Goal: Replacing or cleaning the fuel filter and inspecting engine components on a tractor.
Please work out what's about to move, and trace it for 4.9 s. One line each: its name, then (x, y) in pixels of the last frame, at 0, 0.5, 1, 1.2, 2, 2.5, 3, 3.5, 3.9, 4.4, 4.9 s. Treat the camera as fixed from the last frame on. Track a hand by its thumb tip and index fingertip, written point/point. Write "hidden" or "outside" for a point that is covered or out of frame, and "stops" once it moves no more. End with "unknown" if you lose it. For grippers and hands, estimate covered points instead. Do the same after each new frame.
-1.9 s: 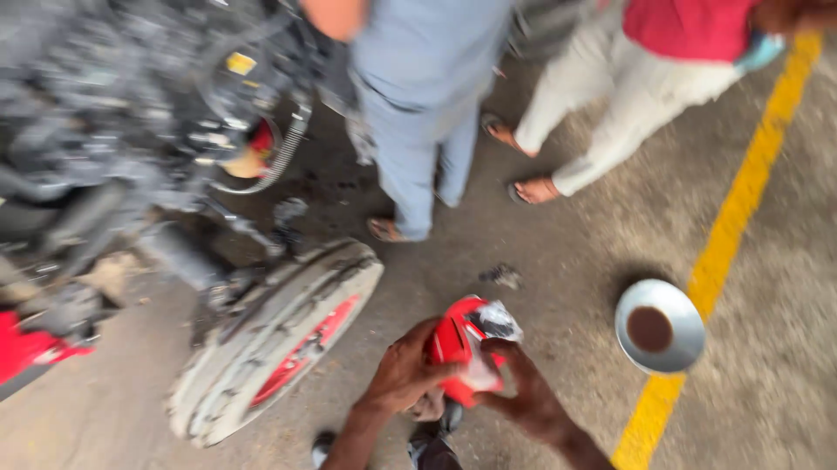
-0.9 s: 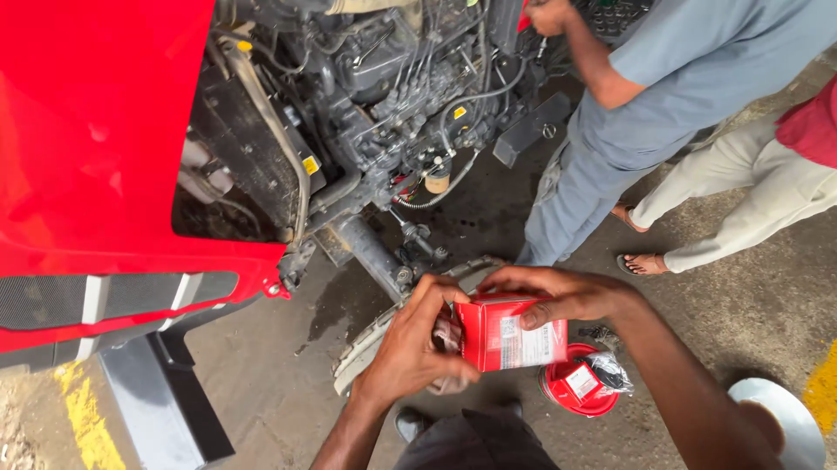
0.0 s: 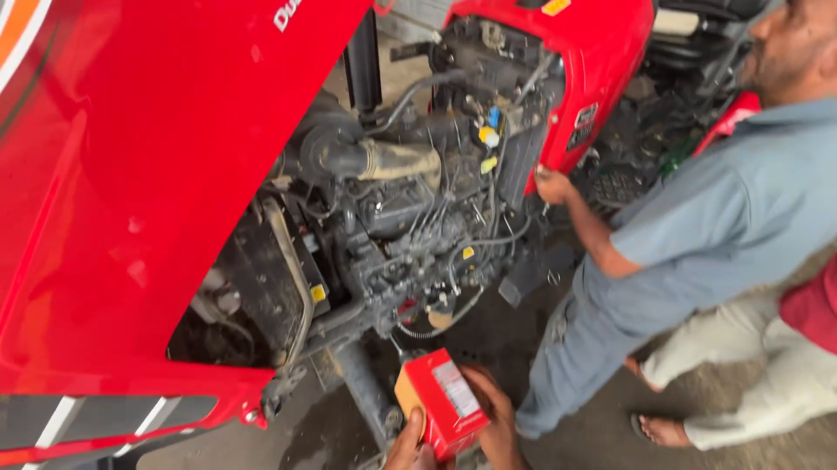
red cardboard box: (442, 403) (484, 440) (459, 441) (467, 451) outside outside outside outside outside outside outside
white plastic bag: hidden hidden hidden hidden hidden hidden hidden (442, 423) outside outside outside
pinkish cloth rag: (421, 458) outside outside outside outside outside outside outside outside outside outside
left hand: (417, 467)/(432, 446) (489, 452)/(473, 401) (486, 446)/(446, 413) (501, 466)/(439, 421) outside outside outside outside outside outside outside
right hand: (465, 391)/(466, 360) (519, 435)/(496, 394) (497, 399)/(490, 380) (498, 395)/(486, 396) outside outside outside (475, 416)/(445, 400) outside outside outside

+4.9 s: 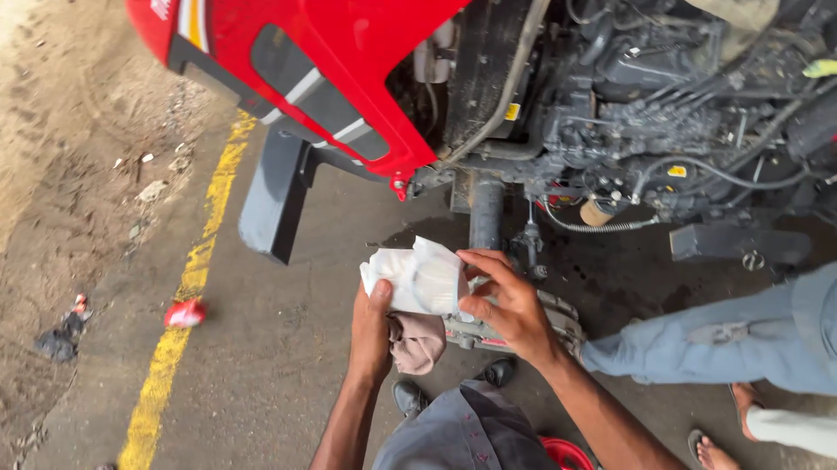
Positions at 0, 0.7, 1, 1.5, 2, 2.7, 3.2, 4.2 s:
white plastic bag: (416, 279) (505, 270) (563, 240) (620, 217) (618, 202) (599, 205) (643, 196) (624, 225)
pleated cylindrical fuel filter: hidden hidden hidden hidden hidden hidden (527, 233) (540, 272)
pinkish cloth rag: (417, 342) (492, 327) (526, 306) (563, 296) (561, 284) (541, 273) (512, 277) (494, 295)
left hand: (387, 285)/(399, 265) (480, 272)/(459, 239) (518, 275)/(509, 270) (574, 251)/(576, 220) (573, 234)/(568, 224) (546, 210)/(552, 206) (502, 214)/(540, 234) (525, 227)/(577, 254)
right hand: (461, 307)/(458, 258) (532, 278)/(524, 241) (588, 238)/(571, 225) (652, 203)/(623, 196) (665, 199)/(637, 184) (635, 205)/(628, 205) (723, 174)/(690, 165) (668, 208)/(650, 198)

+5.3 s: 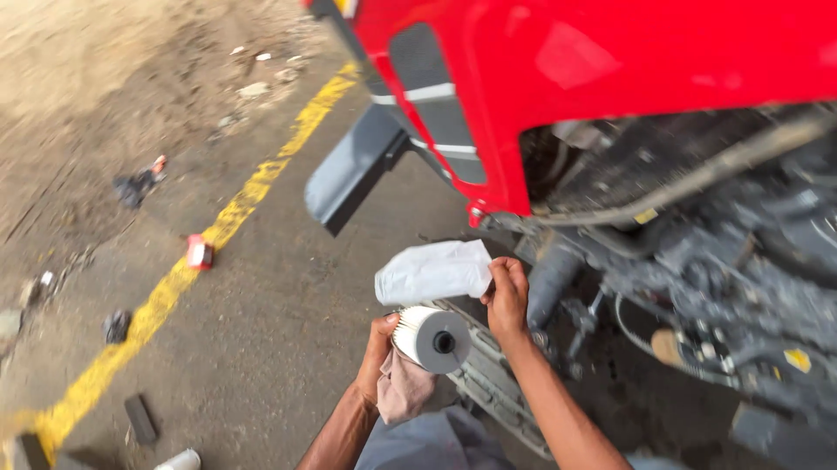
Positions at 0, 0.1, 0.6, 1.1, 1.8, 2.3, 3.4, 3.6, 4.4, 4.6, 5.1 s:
white plastic bag: (434, 272) (421, 270) (357, 217) (355, 198) (345, 182) stops
pleated cylindrical fuel filter: (429, 338) (424, 328) (310, 240) (350, 204) (347, 192) (340, 174) stops
black rubber O-ring: hidden hidden hidden (284, 183) (270, 183) (349, 191) (633, 386) (639, 363) hidden hidden hidden
pinkish cloth rag: (403, 388) (395, 374) (283, 261) (325, 220) (300, 218) (331, 242) (546, 390) (549, 380) (578, 371) stops
left hand: (391, 316)/(428, 322) (377, 304)/(414, 310) (250, 216)/(286, 216) (313, 181)/(315, 187) (276, 189)/(287, 193) (335, 200)/(349, 208) (544, 380)/(542, 363) (531, 373)/(542, 348) (683, 284)/(685, 285) (683, 286)/(688, 288) (678, 289)/(679, 287)
right hand: (497, 263)/(494, 264) (474, 253)/(475, 245) (373, 186)/(367, 186) (368, 165)/(365, 160) (329, 185)/(325, 153) (353, 203)/(347, 189) (643, 410)/(640, 405) (649, 384)/(645, 382) (706, 314)/(706, 307) stops

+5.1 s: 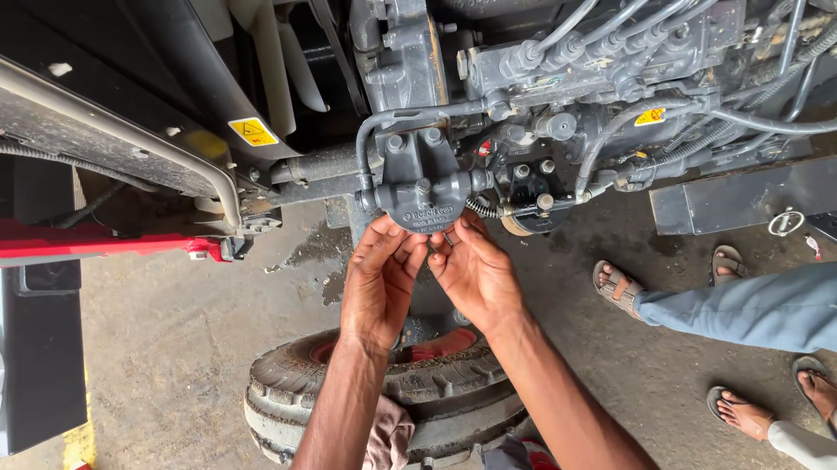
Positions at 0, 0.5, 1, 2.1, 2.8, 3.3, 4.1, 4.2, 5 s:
left hand: (394, 227)/(399, 218) (386, 224)/(390, 219) (394, 227)/(392, 221) (401, 226)/(400, 225) (398, 227)/(399, 228) (404, 227)/(404, 228) (392, 214)/(405, 218) stops
right hand: (464, 223)/(458, 211) (464, 226)/(454, 218) (462, 240)/(458, 206) (437, 206)/(427, 201) (433, 210)/(413, 213) (449, 206)/(428, 203) (464, 207)/(444, 196) (464, 203)/(445, 193) (457, 197)/(433, 189)

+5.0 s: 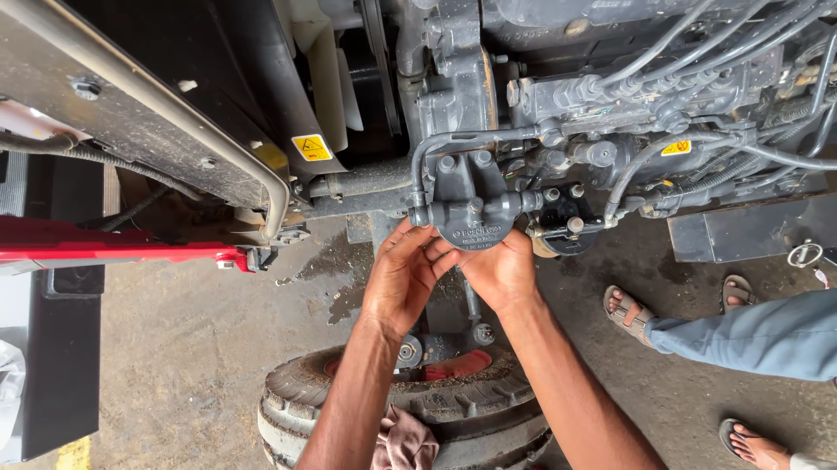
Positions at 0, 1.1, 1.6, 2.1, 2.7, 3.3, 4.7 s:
left hand: (426, 224)/(436, 217) (448, 229)/(447, 233) (448, 229)/(446, 234) (450, 230)/(450, 236) (453, 232)/(454, 236) stops
right hand: (491, 214)/(468, 206) (501, 205)/(460, 205) (507, 242)/(507, 216) (517, 244)/(517, 235) (515, 248)/(517, 238) (511, 246)/(512, 234) (511, 255)/(506, 249)

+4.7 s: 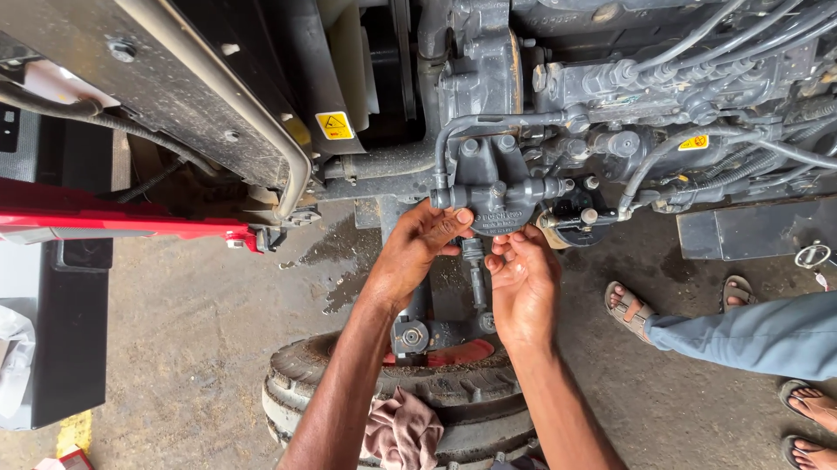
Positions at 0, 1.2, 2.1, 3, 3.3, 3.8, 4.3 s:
left hand: (466, 216)/(469, 218) (464, 217)/(465, 222) (459, 214)/(447, 212) (451, 210)/(437, 195) (452, 214)/(436, 193) (453, 215)/(432, 186) (455, 218)/(420, 189)
right hand: (520, 239)/(516, 233) (500, 252)/(493, 238) (459, 253)/(453, 229) (466, 200)/(448, 191) (491, 189)/(453, 182) (495, 195)/(473, 179) (479, 199)/(453, 185)

